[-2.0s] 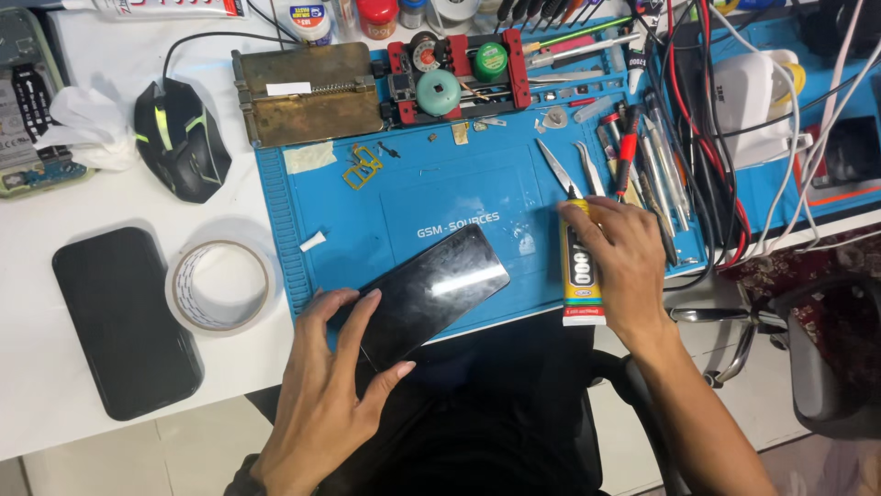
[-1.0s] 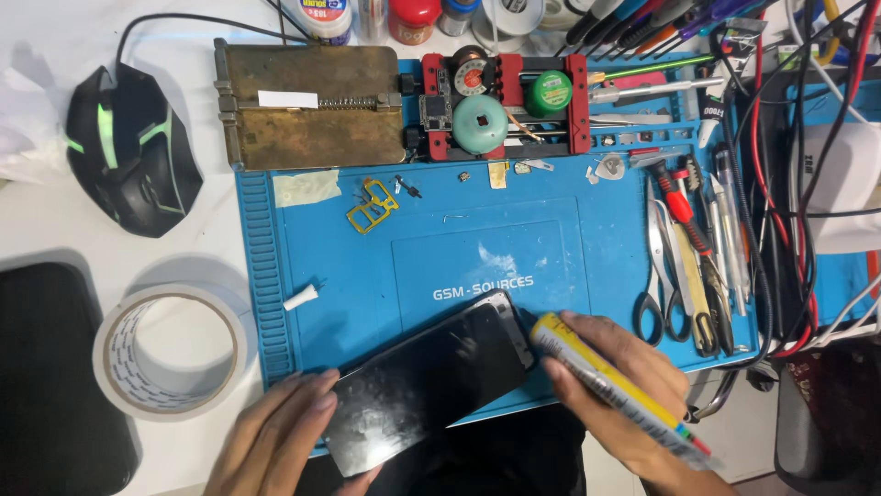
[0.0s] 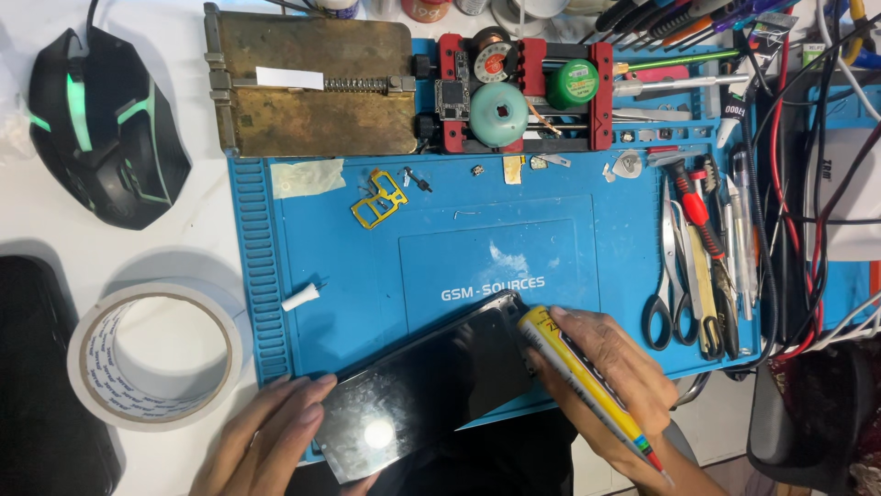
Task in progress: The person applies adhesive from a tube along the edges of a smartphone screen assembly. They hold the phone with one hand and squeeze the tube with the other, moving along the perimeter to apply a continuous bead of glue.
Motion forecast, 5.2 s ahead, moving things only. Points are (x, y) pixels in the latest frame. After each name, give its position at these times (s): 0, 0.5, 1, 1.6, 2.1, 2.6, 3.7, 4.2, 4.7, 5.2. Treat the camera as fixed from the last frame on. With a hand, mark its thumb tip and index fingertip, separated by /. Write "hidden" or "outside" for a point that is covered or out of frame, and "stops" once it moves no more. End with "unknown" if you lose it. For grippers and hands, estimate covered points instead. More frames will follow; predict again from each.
yellow and silver glue tube: (586, 386) (589, 387) (592, 388) (597, 388) (602, 396) (610, 404) (622, 409) (621, 410) (628, 421) (637, 434)
right hand: (531, 359)/(558, 324) (533, 358)/(558, 324) (530, 358)/(557, 325) (535, 351)/(560, 323) (544, 346)/(567, 325) (547, 355)/(570, 333) (552, 364)/(578, 339) (549, 367)/(576, 341) (556, 379)/(582, 352) (564, 386)/(590, 365)

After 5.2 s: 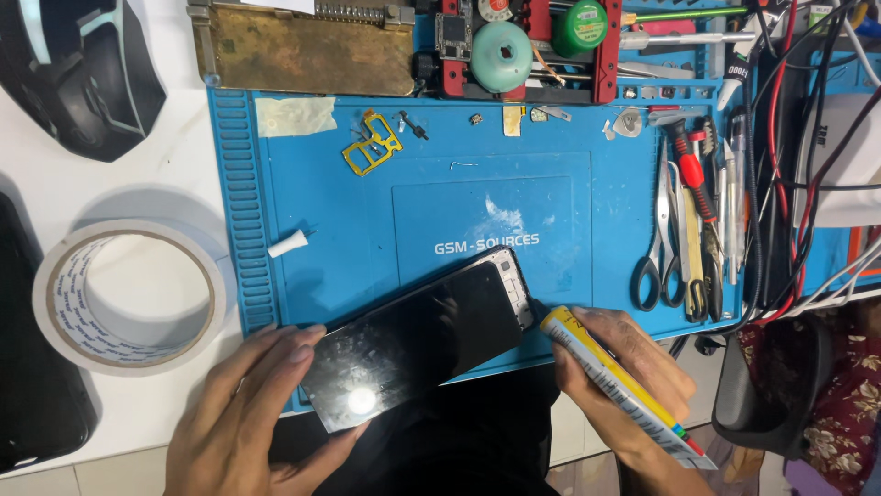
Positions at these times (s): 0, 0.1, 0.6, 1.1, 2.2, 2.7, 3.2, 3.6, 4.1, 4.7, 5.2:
smartphone with loose black screen: (414, 340) (414, 342) (417, 341) (416, 340) (408, 346) (388, 406) (390, 390) (377, 383) (382, 380) stops
yellow and silver glue tube: (622, 386) (625, 390) (633, 401) (640, 403) hidden hidden (546, 186) (366, 237) (371, 236) (371, 242) (375, 245)
left hand: (363, 411)/(305, 347) (363, 412)/(306, 346) (362, 414)/(306, 346) (361, 410)/(304, 345) (347, 426)/(293, 335) (344, 474)/(272, 415) (374, 459)/(289, 432) (369, 450)/(281, 434) (371, 450)/(279, 429) stops
right hand: (553, 341)/(579, 321) (554, 347)/(581, 325) (560, 361)/(586, 333) (566, 361)/(590, 332) (812, 347)/(806, 317) (761, 242)/(772, 235) (470, 245)/(461, 193) (330, 329)/(313, 293) (332, 329)/(318, 292) stops

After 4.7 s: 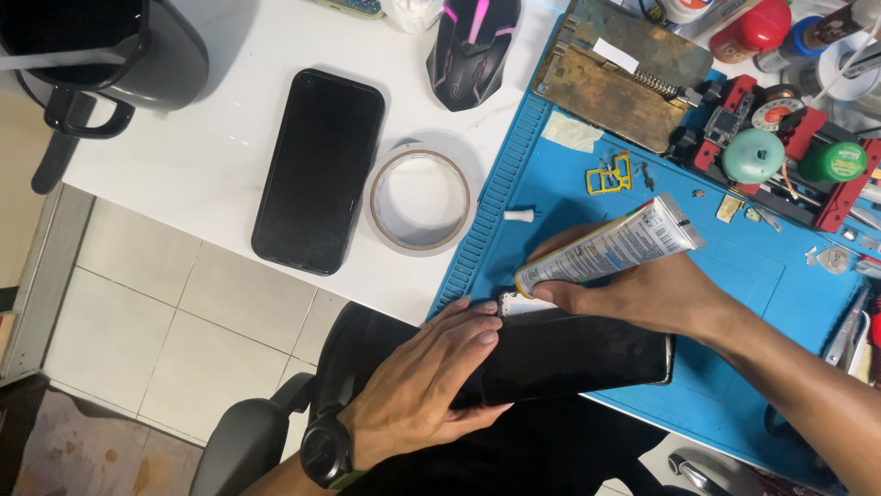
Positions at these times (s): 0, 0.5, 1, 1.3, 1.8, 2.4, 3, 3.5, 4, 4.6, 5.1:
yellow and silver glue tube: (606, 247) (608, 250) (611, 252) (618, 250) (613, 250) (624, 249) (619, 247) (629, 248) stops
right hand: (540, 297)/(530, 266) (541, 300)/(531, 265) (544, 300)/(535, 266) (547, 298)/(539, 269) (547, 299)/(538, 266) (554, 297)/(547, 266) (550, 296)/(542, 266) (558, 296)/(551, 265) (561, 296)/(553, 267) stops

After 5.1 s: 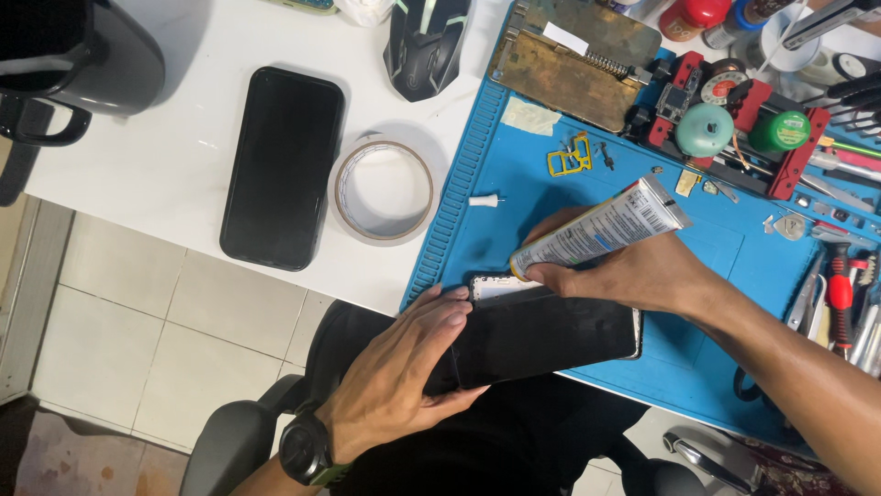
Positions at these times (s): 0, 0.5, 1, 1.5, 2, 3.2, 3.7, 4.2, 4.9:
yellow and silver glue tube: (597, 229) (606, 231) (610, 232) (617, 232) (623, 233) (633, 235) (646, 235) (651, 237) (654, 243)
left hand: (494, 385)/(466, 317) (492, 385)/(466, 317) (493, 384)/(465, 317) (493, 384)/(466, 318) (493, 385)/(466, 318) (492, 383)/(465, 319) (492, 385)/(465, 320) (484, 380)/(481, 337) (479, 379)/(477, 327)
right hand: (533, 280)/(525, 252) (540, 279)/(533, 253) (543, 281)/(536, 252) (548, 280)/(542, 251) (553, 282)/(544, 253) (562, 281)/(553, 255) (575, 281)/(567, 254) (578, 286)/(567, 255) (584, 288)/(572, 254)

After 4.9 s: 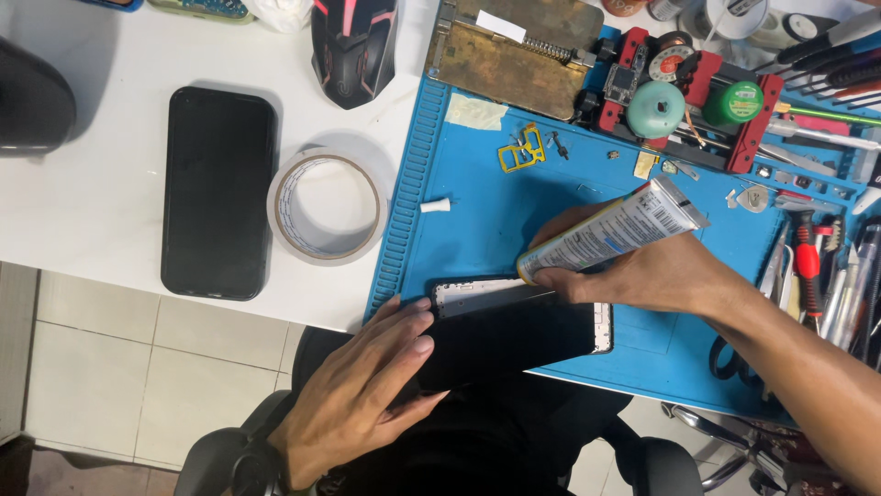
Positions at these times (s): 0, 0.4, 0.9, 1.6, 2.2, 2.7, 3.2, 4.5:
yellow and silver glue tube: (610, 233) (622, 230) (632, 234) (633, 238) (634, 238) (645, 237) (650, 239) (676, 241)
left hand: (448, 388)/(431, 342) (447, 387)/(429, 337) (447, 389)/(433, 340) (451, 402)/(446, 377) stops
right hand: (543, 286)/(530, 250) (552, 286)/(538, 250) (560, 287)/(545, 256) (562, 288)/(548, 253) (565, 287)/(549, 253) (573, 290)/(560, 253) (576, 288)/(564, 255) (599, 292)/(586, 256)

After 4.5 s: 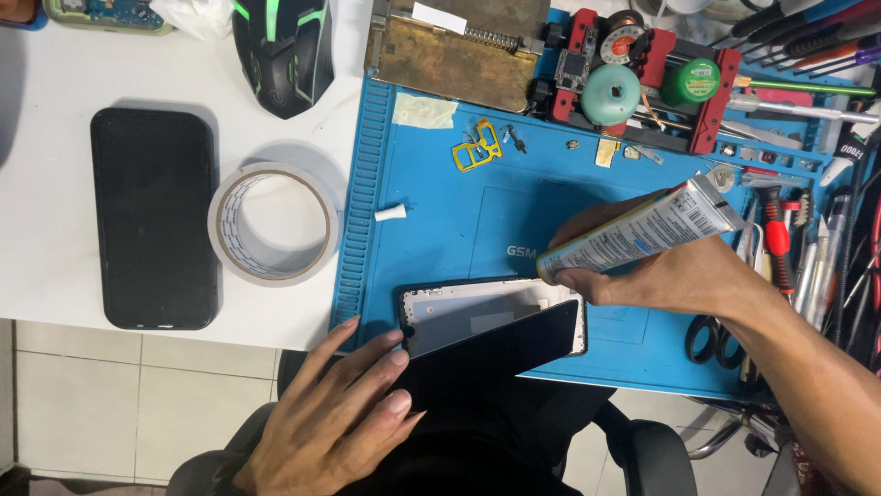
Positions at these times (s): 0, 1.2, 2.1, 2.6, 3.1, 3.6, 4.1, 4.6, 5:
yellow and silver glue tube: (637, 230) (635, 233) (665, 234) (664, 234) (673, 234) (677, 233) (684, 234) stops
right hand: (564, 289)/(550, 252) (566, 290)/(551, 250) (587, 287)/(573, 253) (587, 287)/(572, 250) (595, 288)/(582, 250) (600, 285)/(586, 250) stops

